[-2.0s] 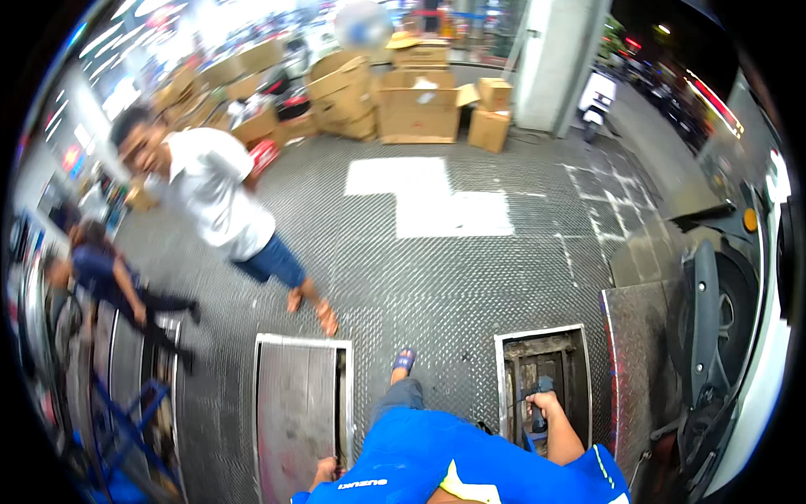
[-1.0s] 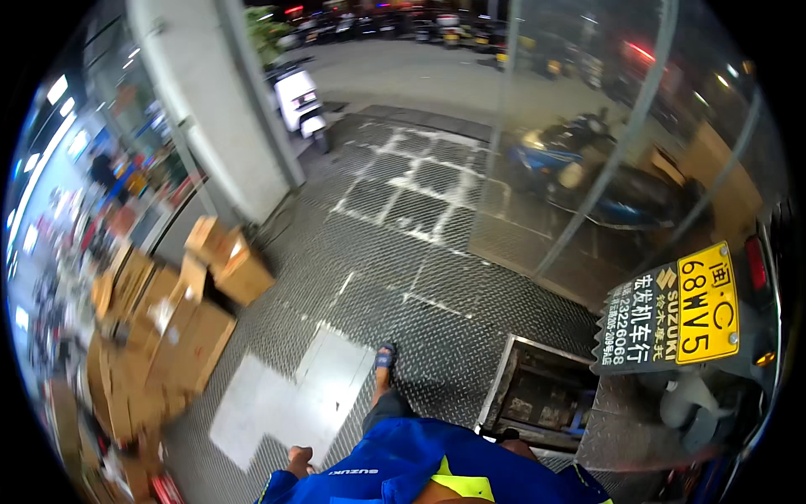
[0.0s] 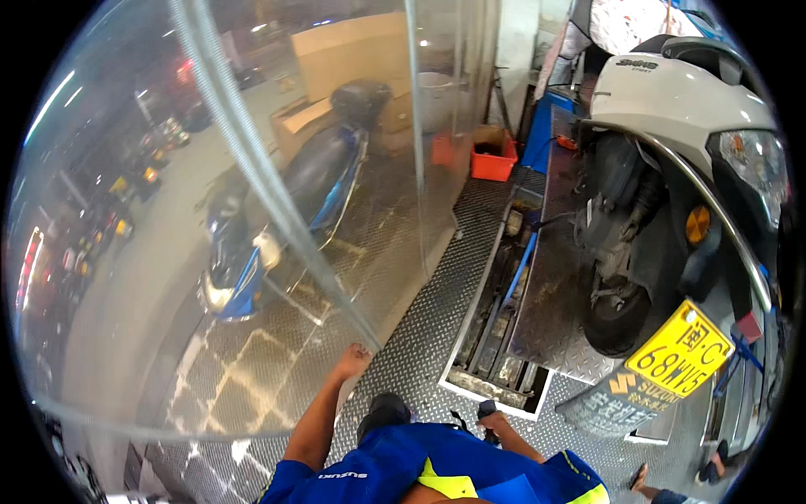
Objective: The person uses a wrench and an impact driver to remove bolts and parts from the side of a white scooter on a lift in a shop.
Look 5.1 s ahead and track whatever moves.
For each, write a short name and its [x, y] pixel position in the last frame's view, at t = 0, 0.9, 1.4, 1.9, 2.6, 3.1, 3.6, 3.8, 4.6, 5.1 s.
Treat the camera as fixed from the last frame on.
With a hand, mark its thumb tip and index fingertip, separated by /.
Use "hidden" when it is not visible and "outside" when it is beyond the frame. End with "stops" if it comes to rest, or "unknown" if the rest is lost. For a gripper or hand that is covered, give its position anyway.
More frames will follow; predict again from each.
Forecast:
blue-gray cordless impact driver with long bit: [486, 415] [499, 228] [522, 184] [488, 185] [470, 201] [479, 189] [482, 190] stops
left hand: [370, 355]/[363, 354] [417, 259]/[414, 263] [484, 213]/[481, 212] [550, 204]/[549, 208] [582, 190]/[573, 187] [582, 187]/[575, 189] [580, 182]/[572, 180] [581, 182]/[573, 179] [585, 184]/[579, 187] [585, 187]/[582, 190]
right hand: [476, 424]/[488, 423] [484, 227]/[497, 227] [505, 172]/[523, 186] [481, 167]/[498, 189] [464, 185]/[474, 199] [473, 175]/[483, 188] [476, 175]/[484, 188] stops

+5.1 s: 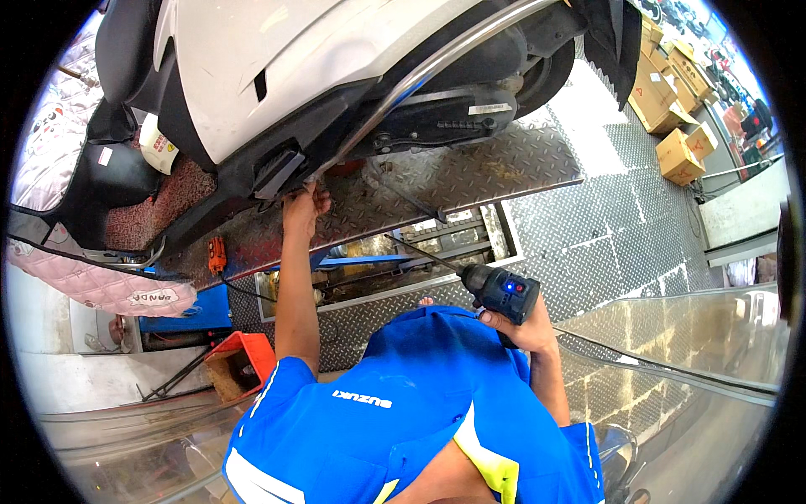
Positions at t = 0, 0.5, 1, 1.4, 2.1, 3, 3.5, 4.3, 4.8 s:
blue-gray cordless impact driver with long bit: [501, 292] [499, 293] [555, 290] [504, 259] [469, 263] [556, 301] [605, 250] [590, 241] [577, 244]
left hand: [313, 177]/[314, 183] [315, 176]/[317, 185] [344, 206]/[343, 203] [439, 112]/[455, 118] [411, 99]/[440, 99] [412, 124]/[428, 125] [517, 97]/[540, 106] [514, 87]/[532, 94] [501, 86]/[520, 82]
right hand: [479, 319]/[483, 296] [477, 321]/[482, 297] [517, 308]/[530, 264] [475, 265]/[511, 218] [461, 270]/[490, 211] [518, 301]/[560, 250] [571, 256]/[606, 210] [560, 240]/[594, 196] [556, 244]/[587, 200]

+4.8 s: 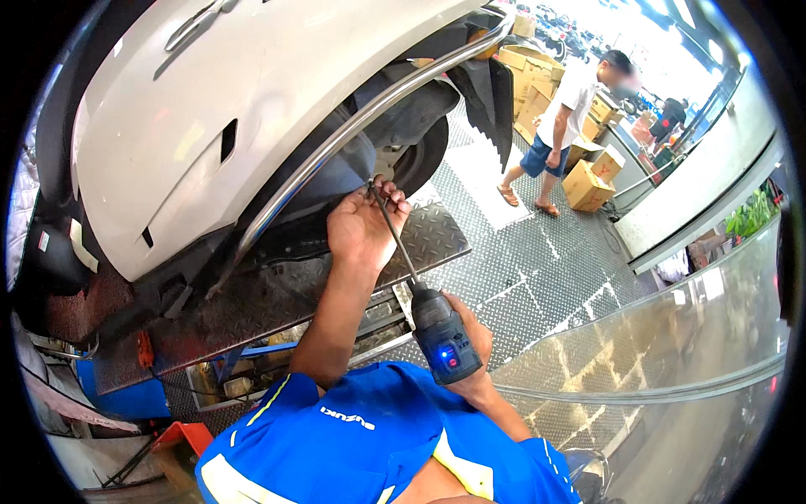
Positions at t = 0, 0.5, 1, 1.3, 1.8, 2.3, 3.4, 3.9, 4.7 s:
blue-gray cordless impact driver with long bit: [442, 334] [448, 341] [456, 321] [451, 320] [446, 324] [433, 329] [469, 326] [453, 329] [444, 329]
left hand: [364, 189]/[380, 183] [370, 182]/[383, 180] [355, 170]/[381, 172] [357, 155]/[379, 159] [357, 158]/[376, 161] [340, 168]/[382, 169] [346, 156]/[372, 157] [357, 153]/[379, 152] [351, 151]/[382, 153]
right hand: [423, 336]/[447, 292] [432, 344]/[455, 302] [424, 324]/[463, 270] [416, 321]/[453, 266] [418, 327]/[449, 270] [418, 331]/[442, 271] [447, 330]/[469, 271] [418, 354]/[457, 274] [421, 328]/[447, 274]

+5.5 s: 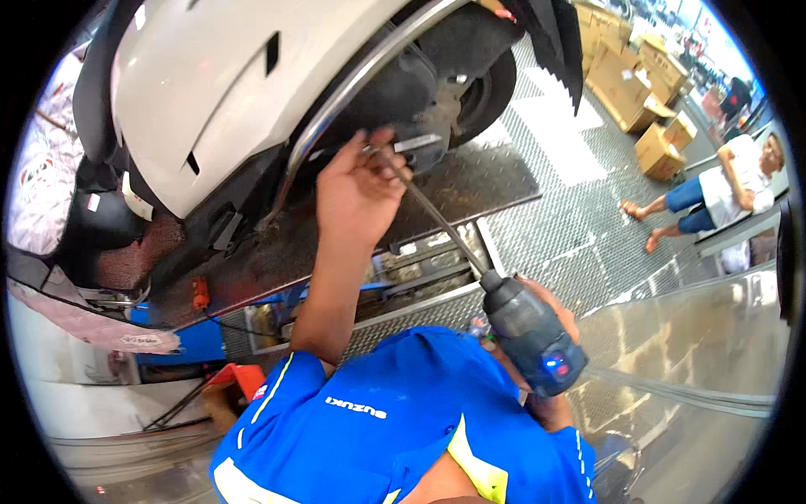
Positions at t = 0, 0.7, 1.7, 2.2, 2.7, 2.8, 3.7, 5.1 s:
blue-gray cordless impact driver with long bit: [533, 334] [386, 358] [287, 342] [285, 336] [282, 341] [280, 341] [291, 337] [452, 428]
left hand: [352, 135]/[381, 135] [275, 248]/[309, 250] [253, 225]/[280, 211] [249, 223]/[279, 209] [257, 231]/[284, 221] [273, 229]/[294, 225] [295, 162]/[296, 166] [367, 255]/[374, 266]
right hand: [478, 338]/[512, 281] [378, 374]/[379, 304] [304, 339]/[280, 306] [297, 334]/[277, 298] [295, 341]/[275, 297] [295, 341]/[276, 295] [316, 333]/[291, 290] [384, 421]/[423, 334]

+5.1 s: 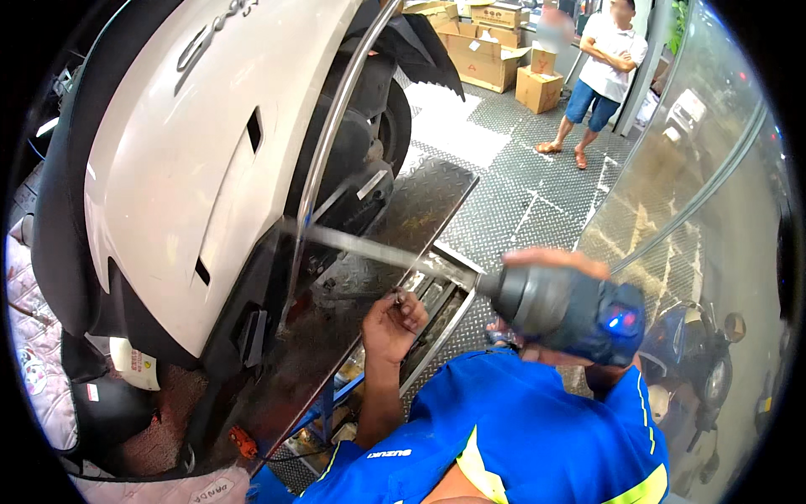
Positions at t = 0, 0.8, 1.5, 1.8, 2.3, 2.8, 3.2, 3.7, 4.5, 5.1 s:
blue-gray cordless impact driver with long bit: [567, 311] [456, 247] [425, 236] [418, 225] [409, 255] [423, 226] [410, 250] [414, 228] [417, 232] [435, 227]
left hand: [387, 296]/[399, 300] [279, 215]/[318, 208] [263, 143]/[294, 135] [261, 144]/[290, 136] [265, 151]/[294, 148] [262, 144]/[290, 145] [264, 148]/[293, 147] [266, 152]/[292, 139] [261, 151]/[300, 133] [260, 143]/[302, 131]
right hand: [518, 357]/[494, 270] [419, 292]/[405, 168] [386, 285]/[371, 153] [385, 276]/[368, 145] [402, 291]/[365, 163] [405, 274]/[365, 148] [405, 276]/[363, 161] [395, 270]/[344, 142] [398, 263]/[364, 155] [404, 269]/[379, 165]

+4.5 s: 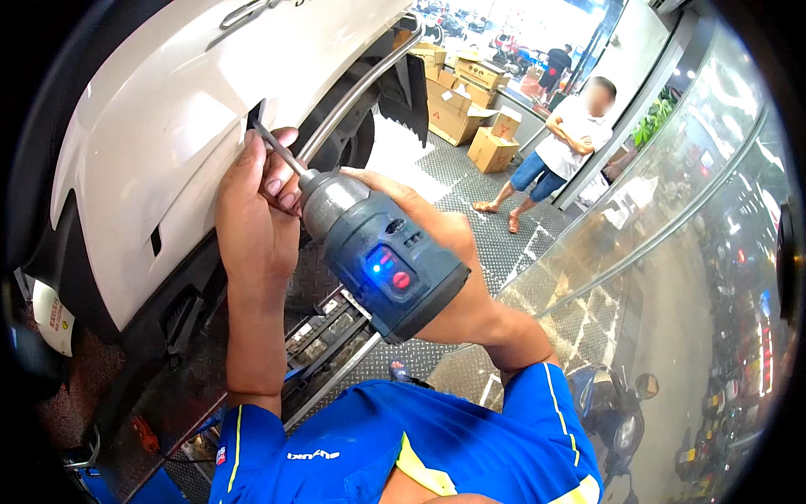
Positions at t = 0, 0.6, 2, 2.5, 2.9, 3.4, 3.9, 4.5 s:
blue-gray cordless impact driver with long bit: [382, 255] [398, 254] [261, 387] [256, 391] [252, 394] [247, 398] [247, 407] [544, 326]
left hand: [252, 138]/[291, 134] [255, 130]/[295, 133] [158, 239]/[192, 250] [155, 240]/[187, 252] [154, 244]/[188, 251] [152, 244]/[192, 247] [183, 302]/[224, 302] [325, 336]/[334, 342]
right hand: [357, 278]/[356, 176] [360, 285]/[365, 188] [272, 402]/[216, 314] [268, 400]/[220, 310] [268, 402]/[220, 309] [268, 411]/[221, 312] [273, 416]/[219, 320] [484, 343]/[504, 285]

